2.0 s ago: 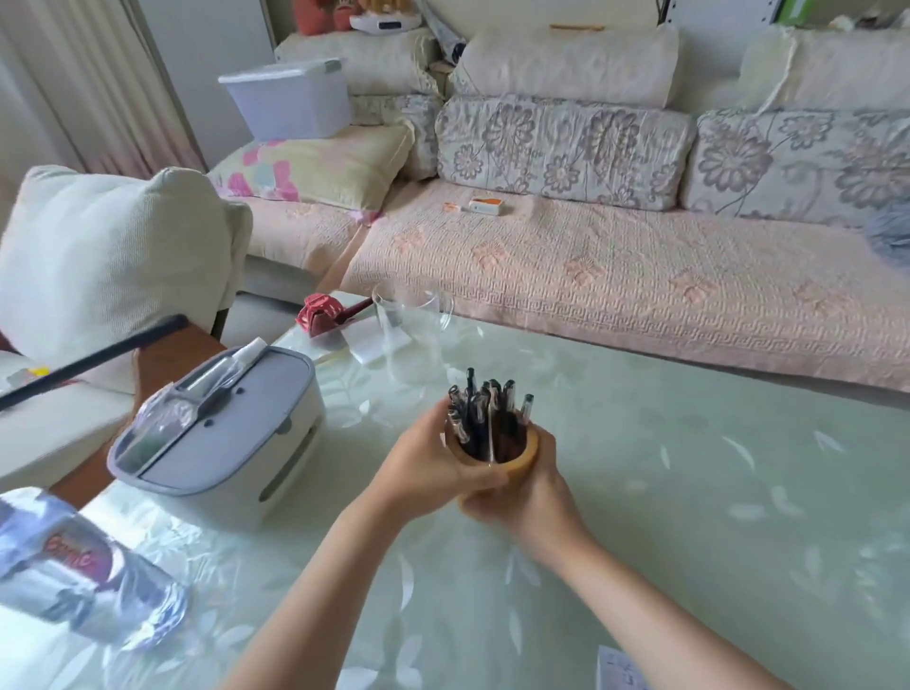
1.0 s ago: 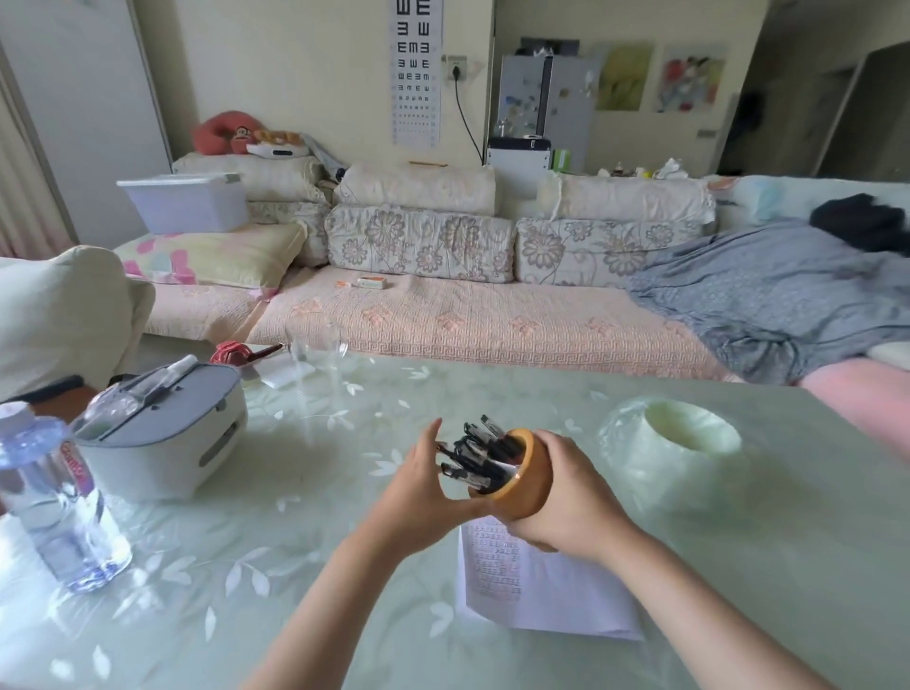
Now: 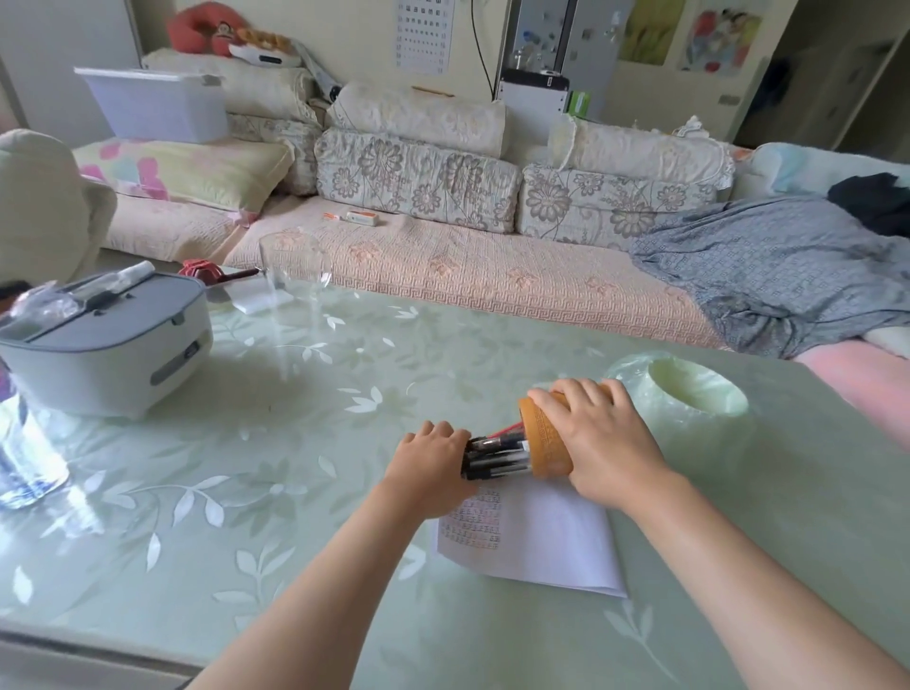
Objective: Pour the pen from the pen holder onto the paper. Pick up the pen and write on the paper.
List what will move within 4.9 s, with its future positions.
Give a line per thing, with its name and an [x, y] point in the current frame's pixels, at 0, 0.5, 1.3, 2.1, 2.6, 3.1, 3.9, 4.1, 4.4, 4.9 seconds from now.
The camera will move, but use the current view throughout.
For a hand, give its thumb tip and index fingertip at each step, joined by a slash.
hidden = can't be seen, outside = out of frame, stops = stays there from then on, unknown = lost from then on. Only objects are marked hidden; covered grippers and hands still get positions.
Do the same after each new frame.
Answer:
bamboo pen holder: [555, 434] [590, 449] [625, 453] [506, 404] [390, 359] [379, 346] stops
bunch of gel pens: [493, 455] [487, 458] [495, 462] [483, 491] [483, 491] [483, 491] [483, 491] [476, 480] [472, 469] [477, 457]
left hand: [484, 478]/[470, 431] [501, 463]/[502, 421] [539, 483]/[528, 433] [513, 425]/[472, 362] [382, 370]/[356, 327] [363, 350]/[355, 328] [416, 448]/[427, 415] [398, 471]/[416, 435] [428, 463]/[437, 429] [472, 488]/[469, 414]
right hand: [588, 468]/[538, 398] [631, 483]/[574, 408] [633, 491]/[620, 406] [472, 430]/[536, 365] [362, 375]/[413, 325] [353, 357]/[403, 317] [492, 461]/[464, 417] [516, 526]/[485, 430] [505, 510]/[487, 417] [513, 472]/[494, 442]

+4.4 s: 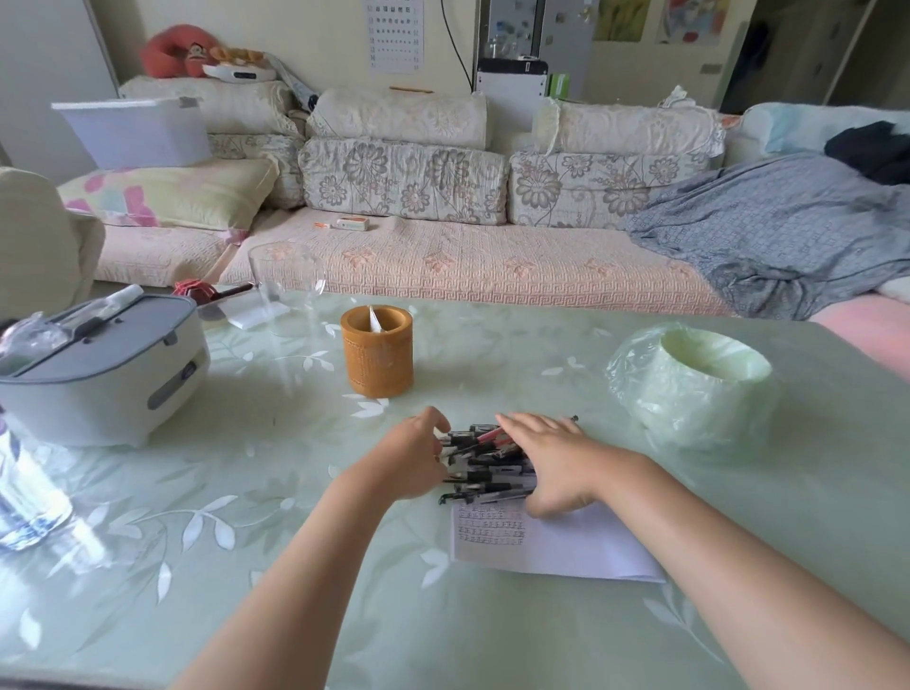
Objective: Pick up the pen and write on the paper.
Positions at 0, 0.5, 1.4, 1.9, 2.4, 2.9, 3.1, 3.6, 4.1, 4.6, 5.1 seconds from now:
bunch of gel pens: [488, 465] [492, 452] [435, 439] [351, 481] [344, 499] [336, 506] [340, 506] [335, 506] [339, 507] [304, 519] [304, 519]
folded white paper with writing: [552, 529] [552, 529] [552, 529] [552, 529] [552, 529] [552, 529] [552, 529] [552, 529] [552, 529] [552, 529] [545, 508]
red gel pen with black grip: hidden hidden hidden hidden hidden hidden hidden hidden [387, 472] [410, 448] [457, 454]
left hand: [441, 462]/[447, 427] [489, 484]/[479, 407] [421, 474]/[416, 406] [331, 502]/[332, 469] [338, 538]/[326, 455] [356, 552]/[337, 456] [360, 532]/[353, 462] [359, 521]/[351, 458] [364, 505]/[364, 458] [378, 451]/[392, 448] [419, 461]/[436, 459]
right hand: [526, 503]/[498, 409] [531, 463]/[508, 435] [467, 433]/[451, 421] [350, 498]/[328, 453] [397, 504]/[356, 465] [423, 500]/[403, 451] [408, 507]/[391, 503] [397, 497]/[380, 503] [422, 454]/[396, 455] [458, 433]/[441, 422] [506, 520]/[501, 477]

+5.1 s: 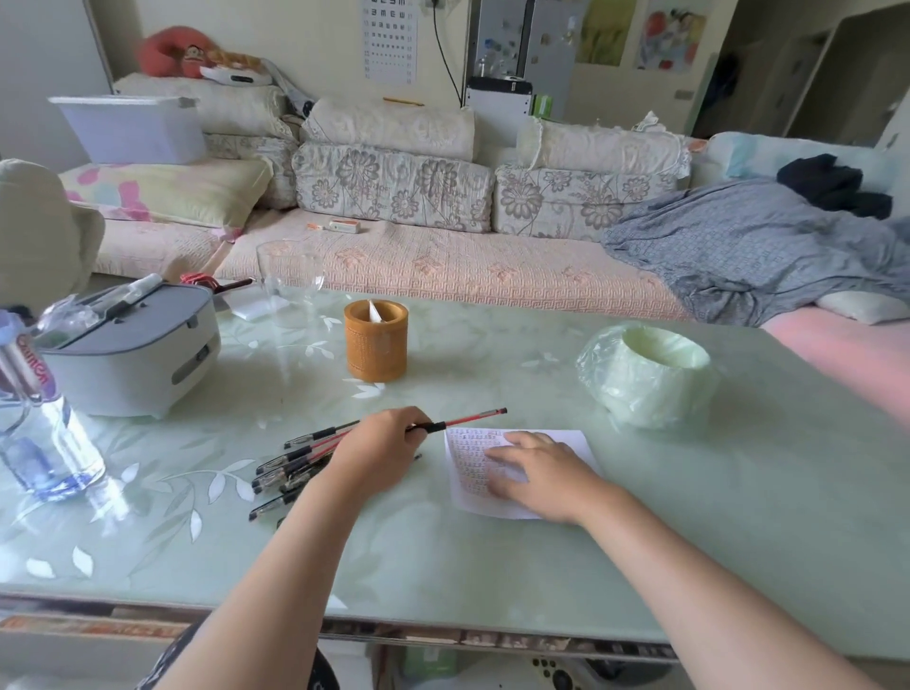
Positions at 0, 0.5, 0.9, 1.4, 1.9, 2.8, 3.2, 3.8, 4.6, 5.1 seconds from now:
red gel pen with black grip: [449, 423] [481, 426] [515, 426] [530, 438] [540, 441] [522, 441] [521, 470] [521, 477] stops
clear pen cap with black clip: hidden hidden hidden hidden [466, 421] [468, 452] stops
left hand: [417, 428]/[431, 427] [452, 426]/[465, 424] [485, 424]/[483, 431] [485, 435]/[488, 439] [456, 423]/[465, 413] [469, 481]/[482, 441] stops
right hand: [489, 479]/[485, 447] [522, 417]/[513, 402] [504, 429]/[494, 426] [493, 434]/[495, 445] [515, 435]/[492, 406] [487, 468]/[486, 461] [476, 492]/[488, 487] [475, 496]/[488, 490] stops

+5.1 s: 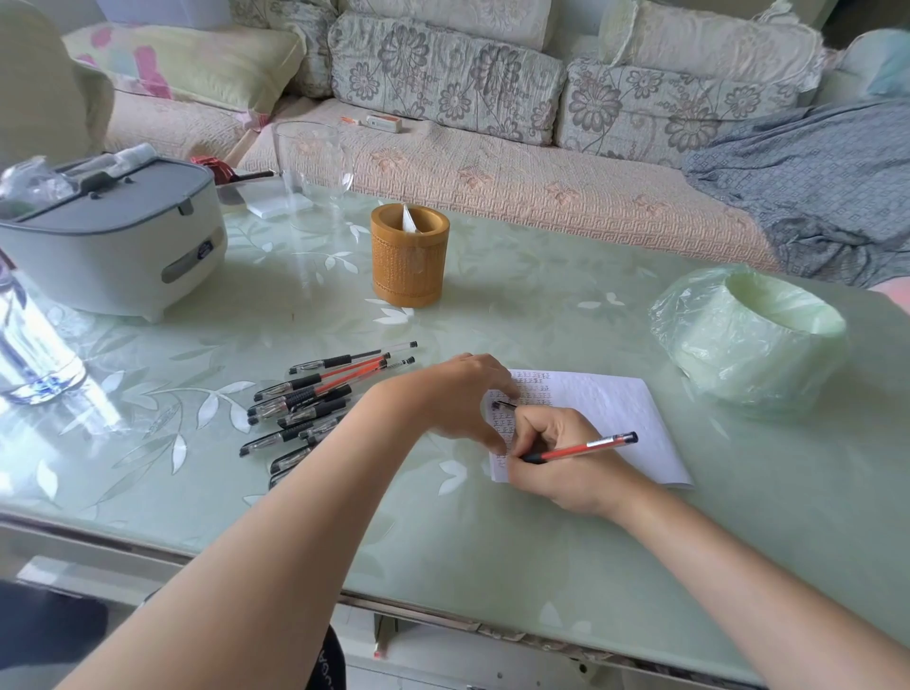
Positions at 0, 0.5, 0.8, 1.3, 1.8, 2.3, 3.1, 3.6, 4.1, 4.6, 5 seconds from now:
red gel pen with black grip: [574, 450] [581, 439] [610, 411] [593, 403] [570, 390] [578, 412] [539, 361] [496, 316] [486, 316] [476, 317] [476, 317]
clear gel pen with black grip: [336, 361] [336, 361] [336, 361] [336, 361] [336, 361] [336, 361] [336, 361] [336, 361] [336, 361] [337, 353] [417, 344]
clear pen cap with black clip: [503, 404] [505, 405] [514, 409] [519, 390] [521, 385] hidden hidden hidden hidden hidden hidden
left hand: [506, 447]/[521, 391] [506, 447]/[519, 391] [509, 430]/[518, 396] [509, 379]/[516, 383] [505, 369]/[514, 382] [551, 418]/[544, 427] [492, 350]/[482, 320] [516, 429]/[510, 373] [353, 337]/[363, 327] [325, 351]/[340, 342] [393, 340]/[406, 333]
right hand: [514, 465]/[527, 462] [519, 454]/[537, 451] [547, 409]/[548, 405] [595, 369]/[573, 348] [560, 389]/[544, 381] [518, 431]/[589, 431] [556, 384]/[548, 383] [505, 326]/[492, 327] [442, 320]/[435, 315] [389, 338]/[383, 339] [466, 340]/[456, 332]

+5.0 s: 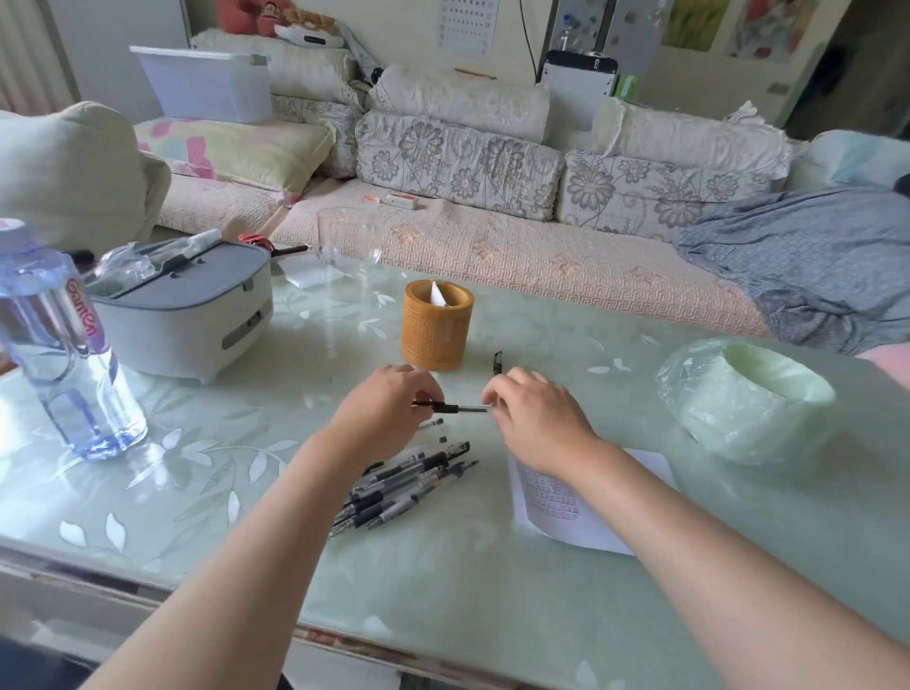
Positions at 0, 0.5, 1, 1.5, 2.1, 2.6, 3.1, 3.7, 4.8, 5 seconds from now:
clear gel pen with black grip: [455, 408] [578, 452] [598, 465] [587, 464] [596, 478] [598, 490] [599, 507] [599, 516] stops
clear pen cap with black clip: hidden hidden hidden [524, 447] [528, 470] [522, 475] stops
left hand: [429, 403]/[440, 396] [543, 442]/[544, 434] [544, 451]/[542, 456] [527, 447]/[527, 445] [524, 479]/[526, 460] [527, 503]/[534, 453] [531, 508]/[536, 452] stops
right hand: [494, 404]/[485, 396] [555, 453]/[549, 447] [552, 451]/[557, 472] [545, 453]/[537, 453] [570, 468]/[548, 440] [542, 510]/[545, 505] [538, 519]/[555, 518] [540, 526]/[559, 521] stops

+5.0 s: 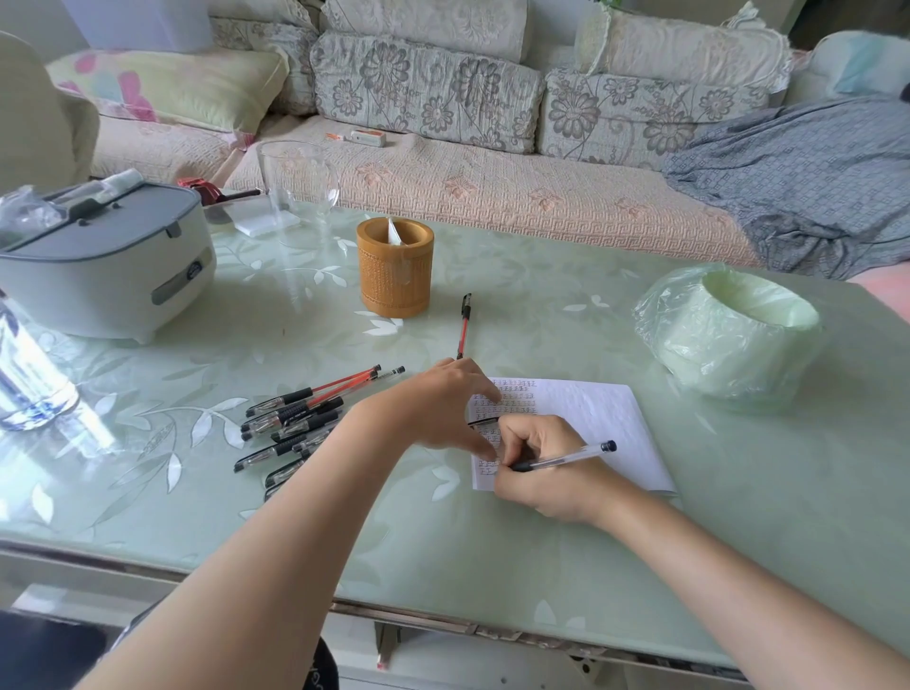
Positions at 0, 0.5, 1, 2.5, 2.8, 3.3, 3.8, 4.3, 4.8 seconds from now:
clear gel pen with black grip: [557, 460] [582, 414] [570, 406] [571, 416] [571, 419] [497, 382] [480, 321] [460, 321] [467, 318]
red gel pen with black grip: [313, 390] [313, 390] [313, 390] [313, 390] [313, 390] [313, 390] [330, 381] [333, 347] [468, 368]
clear pen cap with black clip: [483, 421] [488, 419] [489, 387] hidden hidden hidden hidden hidden hidden
left hand: [497, 454]/[502, 393] [491, 433]/[490, 403] [479, 371]/[482, 380] [528, 422]/[523, 435] [535, 420]/[528, 430] [444, 346]/[447, 342] [339, 372]/[341, 362] [341, 337]/[348, 339] [474, 371]/[476, 365]
right hand: [505, 477]/[521, 468] [527, 414]/[514, 405] [563, 380]/[547, 363] [498, 437]/[568, 436] [508, 428]/[567, 436] [527, 406]/[512, 399] [499, 342]/[485, 340] [469, 334]/[459, 334] [491, 372]/[476, 368]

